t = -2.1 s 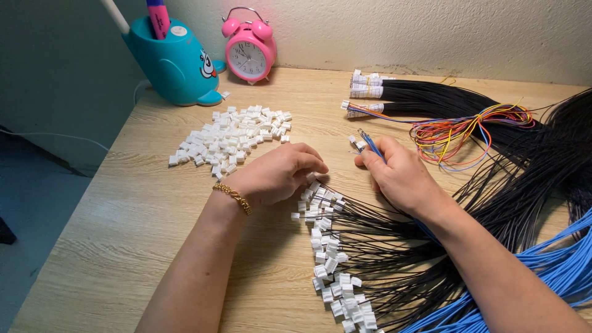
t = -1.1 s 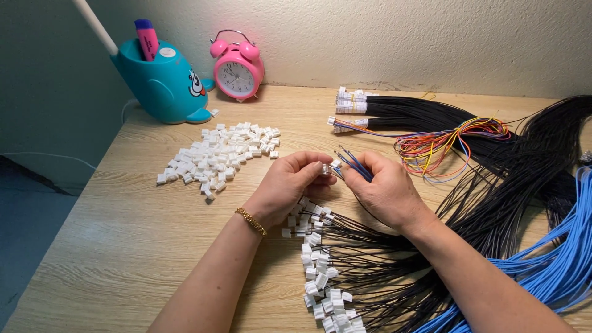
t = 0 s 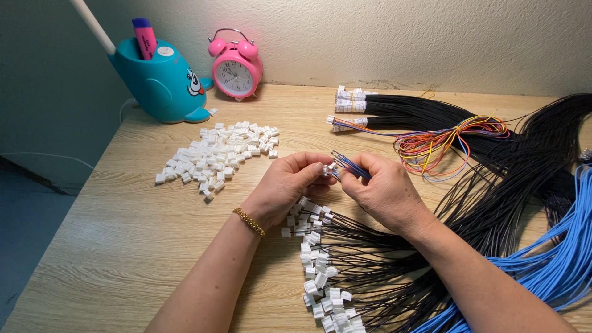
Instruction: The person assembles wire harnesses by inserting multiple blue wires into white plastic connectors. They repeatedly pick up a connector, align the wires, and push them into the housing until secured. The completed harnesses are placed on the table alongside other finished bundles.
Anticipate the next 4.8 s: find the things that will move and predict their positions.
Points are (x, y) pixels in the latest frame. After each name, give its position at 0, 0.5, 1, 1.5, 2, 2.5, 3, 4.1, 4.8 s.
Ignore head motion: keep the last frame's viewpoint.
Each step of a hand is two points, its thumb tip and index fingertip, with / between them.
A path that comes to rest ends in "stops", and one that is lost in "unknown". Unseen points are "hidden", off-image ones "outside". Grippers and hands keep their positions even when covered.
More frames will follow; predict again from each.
bunch of blue wires: (353, 167) (348, 170) (356, 150) (338, 166) (348, 162) (347, 174) (353, 171) stops
white connector with black wire: hidden hidden hidden hidden hidden hidden (327, 215) (315, 174) (325, 168)
left hand: (322, 165)/(330, 160) (326, 166)/(332, 162) (318, 165)/(324, 159) (324, 154)/(331, 153) (327, 159)/(332, 165) (321, 189)/(322, 186) (326, 210)/(327, 209) (315, 175)/(320, 170) (320, 166)/(325, 159)
right hand: (343, 174)/(343, 174) (340, 177)/(340, 177) (344, 154)/(340, 158) (336, 177)/(334, 184) (336, 167)/(336, 171) (334, 187)/(334, 191) (341, 176)/(344, 180) (341, 174)/(340, 181) (339, 175)/(340, 174)

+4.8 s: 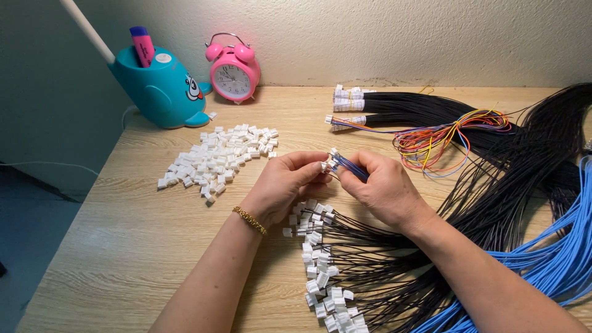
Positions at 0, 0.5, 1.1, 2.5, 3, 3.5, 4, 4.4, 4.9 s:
bunch of blue wires: (352, 167) (352, 169) (355, 151) (356, 152) (350, 159) (358, 163) stops
left hand: (320, 165)/(325, 158) (325, 165)/(331, 160) (321, 161)/(323, 153) (336, 209)/(337, 204) (339, 166)/(336, 156) (339, 164)/(337, 162) (326, 157)/(329, 148) stops
right hand: (339, 173)/(340, 173) (341, 175)/(342, 173) (350, 152)/(345, 157) (355, 158)/(351, 163) (346, 165)/(344, 171) (343, 169)/(340, 164) (350, 173)/(350, 173) stops

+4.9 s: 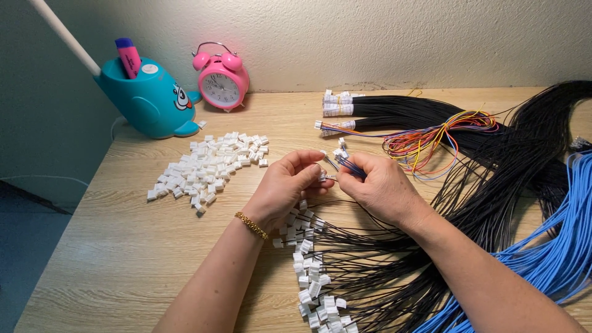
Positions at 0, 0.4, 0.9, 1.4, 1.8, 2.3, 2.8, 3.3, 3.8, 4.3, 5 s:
bunch of blue wires: (352, 167) (349, 170) (350, 156) (353, 154) (339, 163) (343, 162) (340, 174) stops
white connector with black wire: (322, 175) (324, 177) (328, 163) hidden hidden hidden hidden hidden hidden hidden hidden
white connector with black wire: hidden hidden hidden hidden hidden hidden (305, 199) (311, 186) (317, 181) (318, 180) (323, 181)
left hand: (318, 167)/(322, 156) (322, 168)/(324, 156) (326, 167)/(327, 156) (327, 164)/(326, 159) (332, 164)/(332, 158) (327, 165)/(327, 166) (304, 200)/(306, 191) (313, 193)/(315, 181) (320, 190)/(319, 171) (322, 191)/(320, 170) (328, 190)/(325, 169)
right hand: (341, 178)/(343, 177) (336, 179)/(339, 180) (344, 160)/(340, 166) (343, 154)/(338, 155) (336, 167)/(326, 167) (337, 165)/(335, 168) (336, 181)/(334, 184) (334, 180)/(329, 176) (335, 186)/(337, 186) stops

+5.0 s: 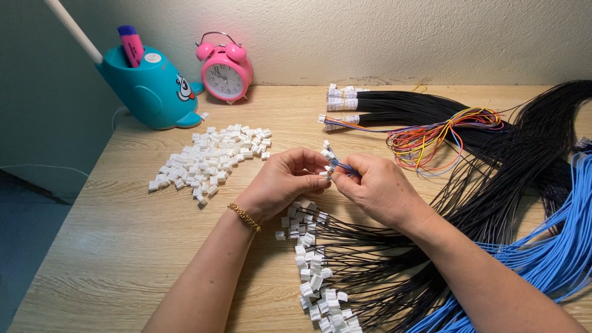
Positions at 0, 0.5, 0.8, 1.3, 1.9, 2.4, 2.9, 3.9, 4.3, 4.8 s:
bunch of blue wires: (347, 168) (353, 149) (340, 161) (342, 161) (332, 172) (341, 164) (341, 164) (345, 161) stops
left hand: (330, 184)/(328, 162) (326, 166)/(322, 154) (331, 157)/(329, 148) (327, 156)/(330, 154) (312, 197)/(314, 190) (312, 213)/(316, 211) (293, 212)/(297, 205) (318, 171)/(319, 154) stops
right hand: (336, 178)/(339, 179) (346, 149)/(340, 149) (336, 168)/(328, 172) (338, 159)/(335, 165) (334, 175)/(331, 184) (339, 172)/(342, 181) (339, 171)/(340, 180) (338, 168)/(336, 168) (338, 169)/(337, 171) (338, 172)/(341, 171)

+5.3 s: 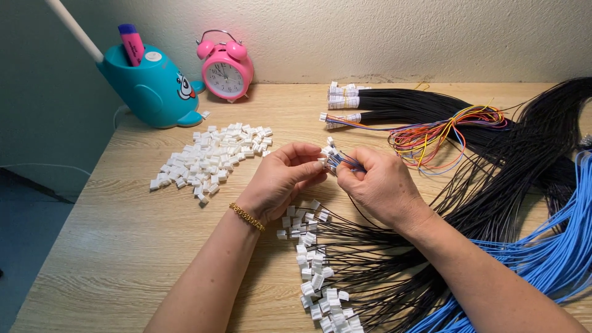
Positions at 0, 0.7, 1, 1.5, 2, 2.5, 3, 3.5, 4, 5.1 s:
bunch of blue wires: (348, 163) (348, 161) (345, 163) (326, 163) (350, 152) (352, 152) (350, 155) (348, 155) (344, 154) (339, 157)
left hand: (323, 162)/(319, 150) (330, 163)/(323, 152) (329, 165)/(323, 154) (321, 160)/(319, 148) (305, 215)/(303, 206) (301, 202)/(300, 194) (325, 210)/(322, 202) (335, 199)/(333, 197) (321, 164)/(324, 155) (332, 161)/(332, 155)
right hand: (342, 171)/(344, 170) (340, 167)/(343, 170) (335, 169)/(338, 171) (319, 178)/(312, 181) (353, 155)/(346, 161) (347, 162)/(342, 168) (345, 166)/(338, 168) (346, 165)/(339, 170) (341, 160)/(340, 161) (338, 159)/(336, 164)

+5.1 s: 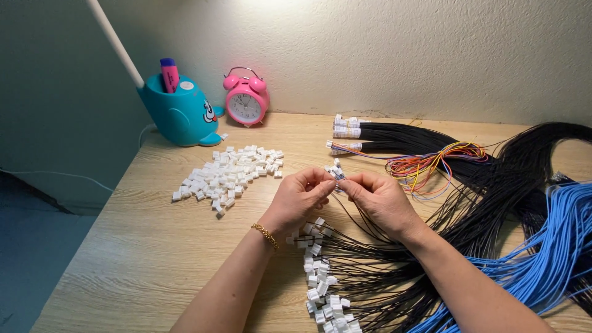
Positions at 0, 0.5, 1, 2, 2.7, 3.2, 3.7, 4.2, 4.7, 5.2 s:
white connector with black wire: hidden hidden hidden hidden hidden hidden (318, 192) (330, 191) (331, 184) (335, 188)
left hand: (334, 184)/(334, 179) (327, 183)/(331, 172) (327, 184)/(332, 178) (328, 184)/(331, 179) (329, 181)/(327, 175) (305, 233)/(304, 222) (318, 198)/(324, 192) (334, 188)/(336, 190) (327, 185)/(331, 178) (331, 186)/(333, 183)
right hand: (339, 183)/(337, 187) (341, 191)/(341, 189) (342, 193)/(345, 190) (341, 194)/(344, 193) (340, 180)/(336, 182) (342, 190)/(338, 202) (343, 191)/(343, 190) (340, 195)/(340, 193) (345, 193)/(346, 193) (346, 197)/(346, 196)

